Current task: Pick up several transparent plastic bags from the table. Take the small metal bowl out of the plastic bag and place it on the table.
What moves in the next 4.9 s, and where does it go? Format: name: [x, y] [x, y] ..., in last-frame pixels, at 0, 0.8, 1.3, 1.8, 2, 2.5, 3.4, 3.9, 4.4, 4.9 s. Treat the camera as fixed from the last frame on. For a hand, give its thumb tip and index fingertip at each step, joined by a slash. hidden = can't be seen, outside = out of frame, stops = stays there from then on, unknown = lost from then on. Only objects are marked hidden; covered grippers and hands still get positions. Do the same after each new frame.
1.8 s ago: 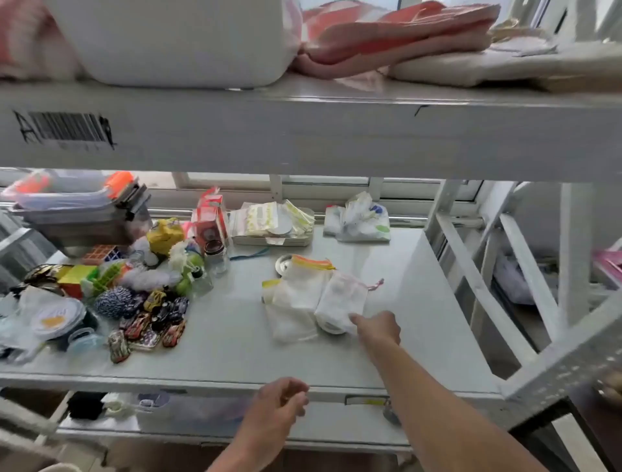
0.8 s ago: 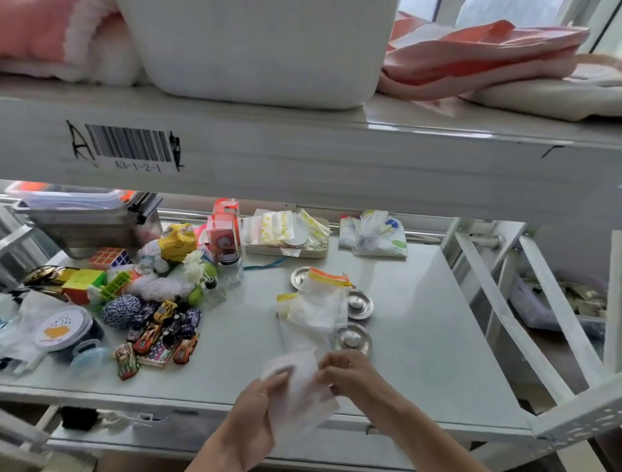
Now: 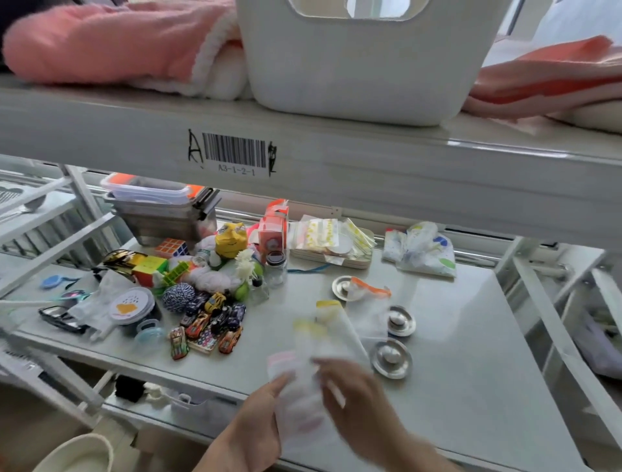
mesh bag with yellow trim and drawstring: [319, 352] [280, 412] hidden hidden hidden hidden hidden hidden hidden hidden
mesh bag with yellow trim: [345, 331] [331, 323] [283, 381] [295, 401] [296, 399] hidden hidden hidden hidden hidden
mesh bag with orange trim: [367, 309] [367, 309] [367, 309] [368, 303] [352, 304] [306, 382] [284, 389] [309, 393] [303, 363] [285, 374]
larger round metal bowl: [391, 358] [391, 358] [391, 358] [391, 358] [391, 358] [391, 358] [289, 417] [304, 406] [296, 398] [289, 390]
medium round metal bowl: [398, 321] [398, 321] [398, 321] [398, 321] [398, 321] [398, 321] [398, 321] [387, 320] [312, 393] [298, 401]
left hand: [295, 373]/[317, 382] [275, 395]/[296, 384] [271, 355]/[302, 365] [281, 389]/[297, 391] [279, 385]/[295, 385] [310, 366]/[327, 388] [298, 415]/[306, 406] [321, 418]/[313, 396] [320, 383]/[324, 378] [302, 410]/[295, 380]
right hand: [324, 382]/[315, 379] [327, 339]/[333, 338] [277, 407]/[280, 409] [358, 331]/[352, 328] [351, 312]/[350, 311] [296, 434]/[289, 417] [285, 418]/[306, 361] [373, 336]/[390, 312] [302, 415]/[304, 368] [332, 301]/[349, 279]

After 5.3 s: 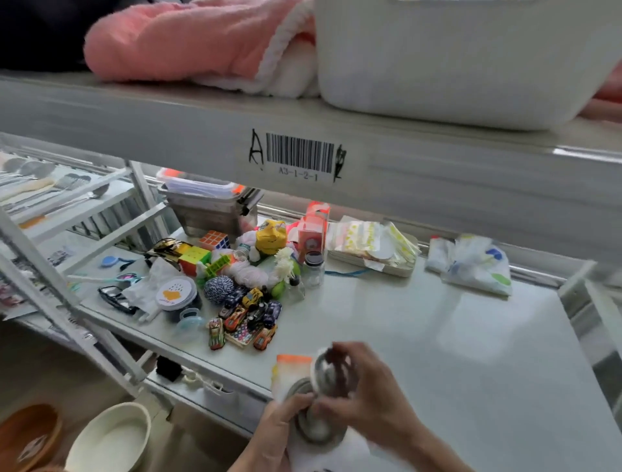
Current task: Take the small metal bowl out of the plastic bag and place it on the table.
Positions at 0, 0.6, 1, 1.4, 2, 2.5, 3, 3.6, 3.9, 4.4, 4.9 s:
mesh bag with orange trim: [296, 389] [260, 436] [267, 458] [283, 467] [300, 446] [292, 426] [286, 440] [294, 436] [294, 447] [273, 455] outside
larger round metal bowl: [317, 420] [263, 435] [273, 448] [279, 440] [296, 421] [300, 413] [284, 421] [297, 425] [296, 441] [362, 383] [367, 378]
medium round metal bowl: [321, 428] [266, 457] outside [274, 471] [295, 452] [298, 444] [375, 340] [375, 332] stops
small round metal bowl: [331, 373] outside outside [378, 324] [381, 297] stops
left hand: [322, 412]/[328, 397] [285, 440]/[306, 435] [281, 465]/[300, 466] [281, 460]/[297, 447] [299, 444]/[307, 426] [292, 406]/[319, 427] [276, 415]/[292, 414] [290, 416]/[302, 413] [281, 409]/[304, 424] [254, 417]/[272, 417] [293, 451]/[306, 438]
right hand: [315, 406]/[327, 351] outside/[310, 429] outside [382, 336]/[387, 339] [387, 320]/[390, 317] [322, 448]/[319, 448] [386, 355]/[392, 354] [327, 405]/[331, 413] [321, 447]/[320, 443] [383, 401]/[383, 398] [332, 456]/[317, 471]

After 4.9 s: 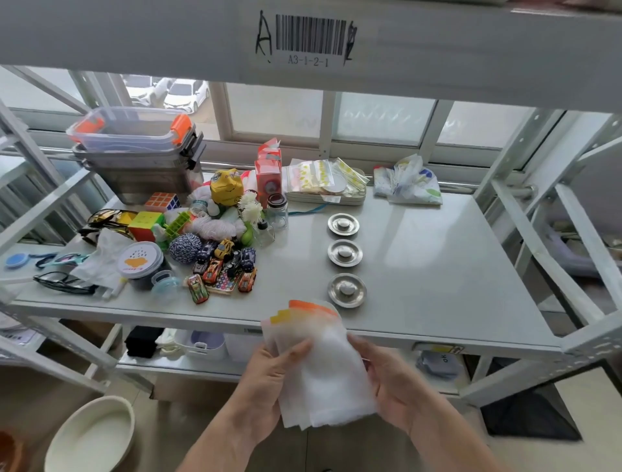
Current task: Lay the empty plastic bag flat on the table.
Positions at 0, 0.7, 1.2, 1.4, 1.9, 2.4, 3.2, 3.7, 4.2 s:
mesh bag with pink trim: hidden hidden hidden hidden hidden hidden hidden [376, 334] [368, 352]
mesh bag with yellow trim and drawstring: hidden hidden hidden hidden hidden [366, 338] [375, 341] [394, 347] [414, 281]
mesh bag with yellow trim: hidden [345, 356] [344, 349] [344, 342] [370, 339] [450, 239] [444, 236] stops
mesh bag with orange trim: [330, 365] [414, 242] [387, 234] stops
left hand: [310, 345]/[315, 338] [315, 319]/[332, 324] [311, 316]/[331, 314] [313, 308]/[332, 308] [328, 297]/[344, 304] [332, 301]/[347, 306] [340, 306]/[357, 311] [361, 301]/[379, 313] [331, 311]/[355, 323]
right hand: [340, 342]/[329, 359] [426, 227]/[424, 227] [405, 245]/[412, 237] [409, 240]/[412, 240] [379, 326]/[369, 325] [456, 231]/[463, 228] [463, 236]/[468, 234] [397, 331]/[389, 340] [425, 268]/[425, 275]

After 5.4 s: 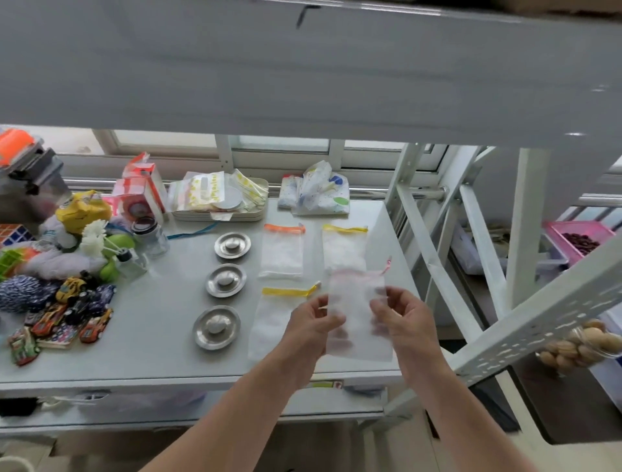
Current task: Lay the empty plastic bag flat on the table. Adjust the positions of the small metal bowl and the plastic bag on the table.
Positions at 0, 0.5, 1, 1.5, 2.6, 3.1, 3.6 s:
left hand: [344, 319]/[347, 304] [297, 341]/[299, 312] [307, 341]/[301, 307] [286, 278]/[285, 257] [227, 263]/[226, 254] [205, 290]/[215, 270] [218, 292]/[229, 274]
right hand: [373, 300]/[373, 293] [363, 329]/[376, 306] [353, 342]/[356, 318] [350, 278]/[348, 256] [353, 287]/[351, 262] [215, 374]/[217, 335] [198, 383]/[208, 347]

